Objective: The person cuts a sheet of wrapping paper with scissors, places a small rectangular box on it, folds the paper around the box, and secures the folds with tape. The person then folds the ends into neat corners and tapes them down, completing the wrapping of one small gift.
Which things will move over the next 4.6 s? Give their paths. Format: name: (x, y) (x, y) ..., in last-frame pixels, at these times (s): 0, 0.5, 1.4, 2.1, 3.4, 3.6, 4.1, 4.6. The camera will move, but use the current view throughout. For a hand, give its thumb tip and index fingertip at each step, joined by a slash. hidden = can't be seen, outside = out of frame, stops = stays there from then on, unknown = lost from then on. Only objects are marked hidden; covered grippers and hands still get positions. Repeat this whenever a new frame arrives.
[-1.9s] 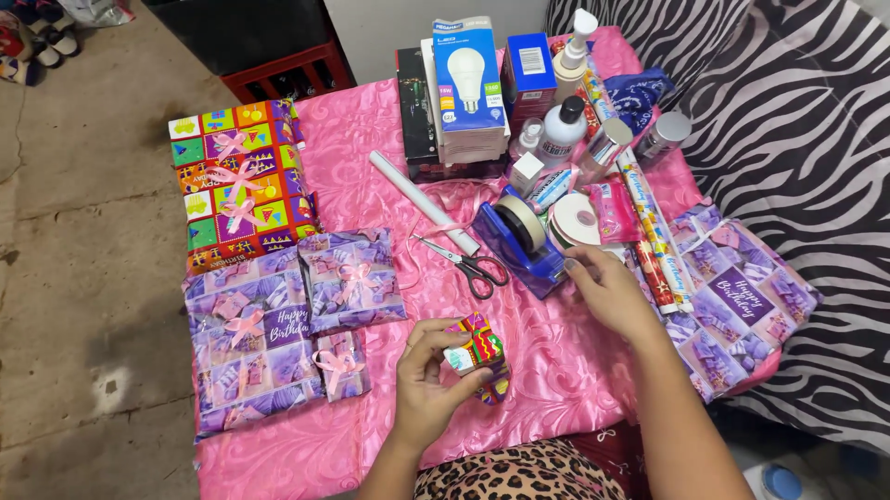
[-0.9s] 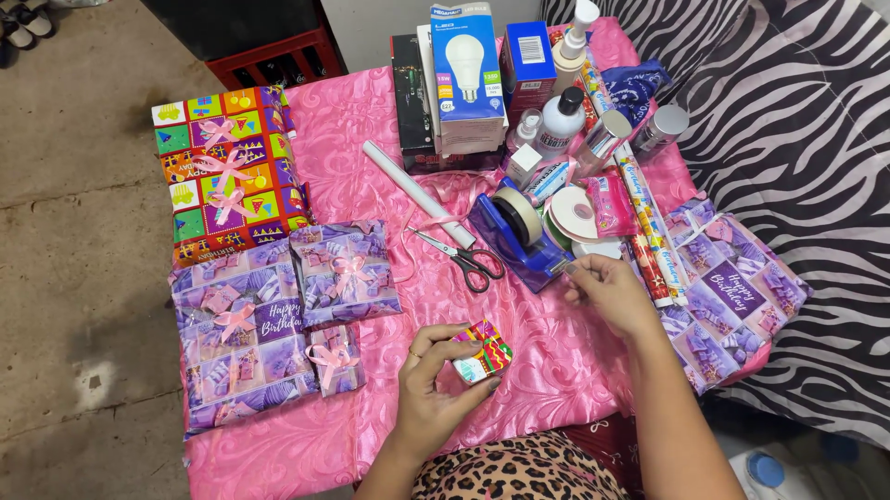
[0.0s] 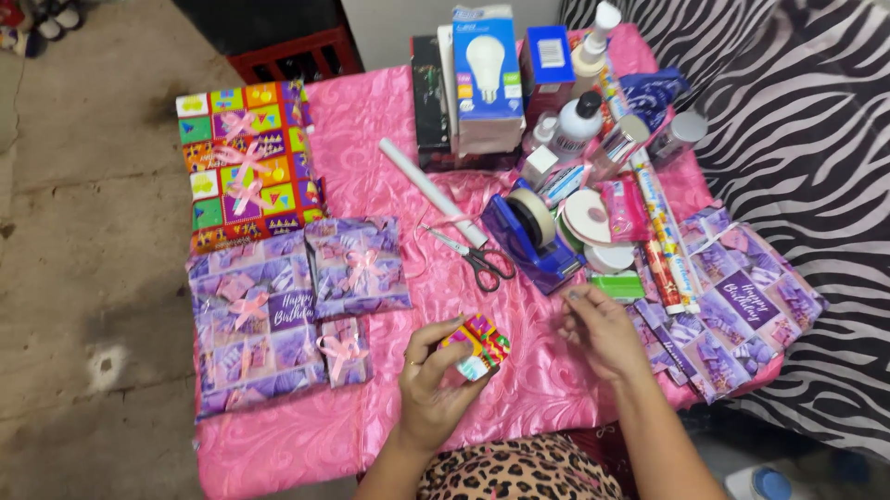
small box in multicolored wrapping paper: (477, 347) (477, 337) (461, 333) (460, 333) (441, 320) (463, 311) (465, 294) (459, 312)
piece of clear tape: (565, 294) (509, 323) hidden hidden hidden hidden hidden hidden
left hand: (492, 374)/(470, 349) (490, 366)/(483, 344) (488, 369)/(487, 360) (482, 370)/(484, 364) (464, 337)/(436, 295) (461, 349)/(438, 290) (456, 329)/(434, 295) (460, 343)/(439, 298)
right hand: (571, 301)/(564, 305) (511, 351)/(508, 316) (501, 356)/(513, 310) (494, 365)/(509, 311) (459, 354)/(466, 296) (470, 337)/(475, 292) (476, 324)/(478, 295) (477, 332)/(485, 280)

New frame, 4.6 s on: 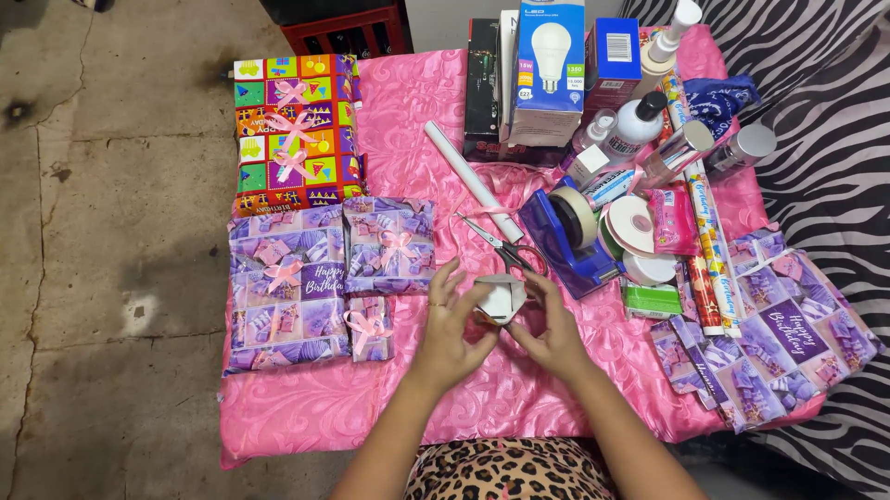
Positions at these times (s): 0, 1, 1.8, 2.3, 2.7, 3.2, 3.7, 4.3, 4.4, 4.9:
small box in multicolored wrapping paper: (498, 301) (491, 305) (488, 298) (486, 305) (495, 306) (506, 302) (514, 300) (501, 292) (502, 292) (516, 279)
left hand: (495, 331)/(483, 283) (496, 301)/(493, 278) (491, 299)/(476, 263) (488, 297)/(487, 271) (492, 299)/(487, 266) (500, 293)/(489, 257) (508, 294)/(500, 262) (502, 284)/(496, 259) (504, 286)/(496, 262) (505, 274)/(496, 278)
right hand: (511, 325)/(527, 274) (508, 303)/(504, 280) (511, 299)/(518, 305) (503, 297)/(512, 281) (515, 296)/(528, 305) (526, 282)/(535, 287) (521, 327)/(517, 275) (515, 287)/(507, 271) (518, 277)/(510, 265) (523, 262)/(516, 256)

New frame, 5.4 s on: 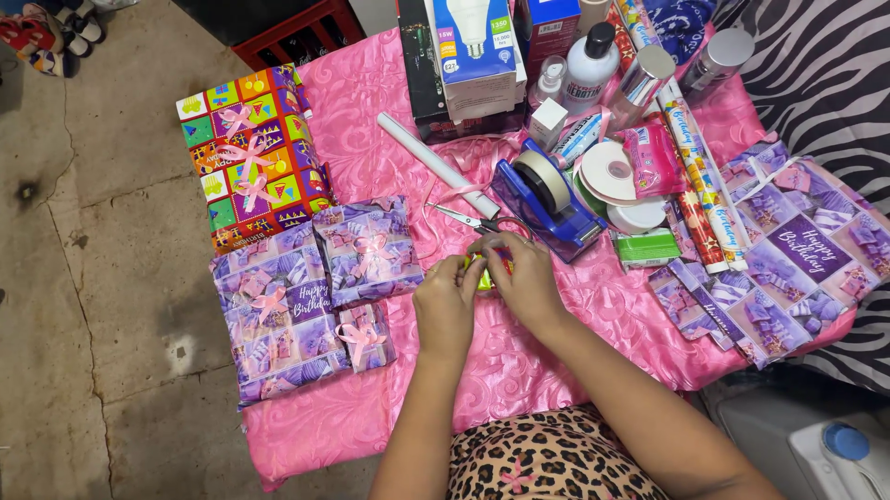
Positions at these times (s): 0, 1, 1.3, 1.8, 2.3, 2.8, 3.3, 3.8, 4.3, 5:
small box in multicolored wrapping paper: (488, 271) (487, 267) (487, 263) (495, 276) (496, 281) (495, 283) (493, 283) (488, 281) (485, 278) (478, 292)
left hand: (477, 262)/(467, 265) (481, 287)/(472, 263) (486, 293)/(483, 272) (476, 304)/(484, 277) (483, 274)/(487, 259) (490, 271)/(490, 254) (485, 267)/(485, 257) (480, 269)/(480, 248) (487, 304)/(477, 280) (479, 319)/(475, 308)
right hand: (489, 249)/(484, 246) (487, 250)/(480, 245) (496, 254)/(490, 243) (495, 287)/(500, 252) (493, 285)/(494, 257) (490, 284)/(487, 264) (492, 288)/(489, 266) (487, 286)/(486, 271) (490, 287)/(493, 257) (487, 326)/(478, 295)

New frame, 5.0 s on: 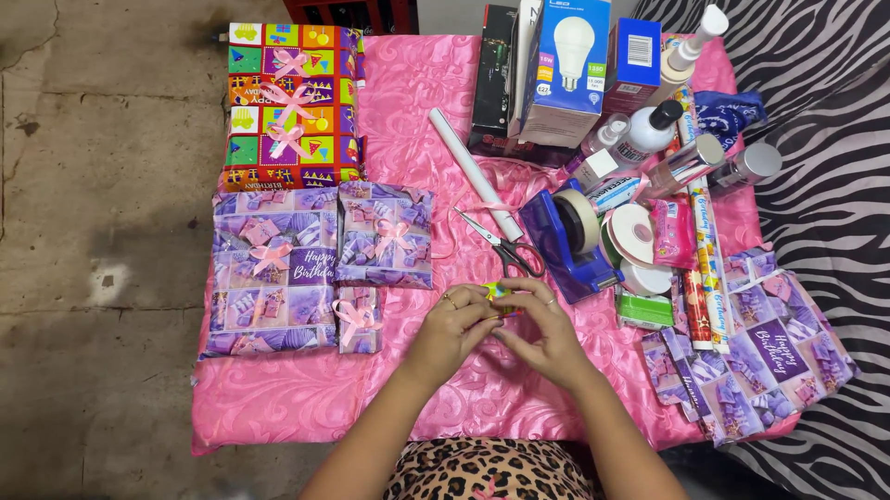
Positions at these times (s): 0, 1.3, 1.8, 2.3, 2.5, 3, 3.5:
left hand: (494, 325)/(494, 313) (501, 291)/(493, 276) (483, 286)/(485, 279) (484, 273)/(485, 269) (485, 268)/(488, 271) (490, 267)/(491, 275) (477, 272)/(488, 267)
right hand: (498, 334)/(499, 302) (512, 291)/(518, 266) (499, 319)/(503, 289) (500, 318)/(498, 295) stops

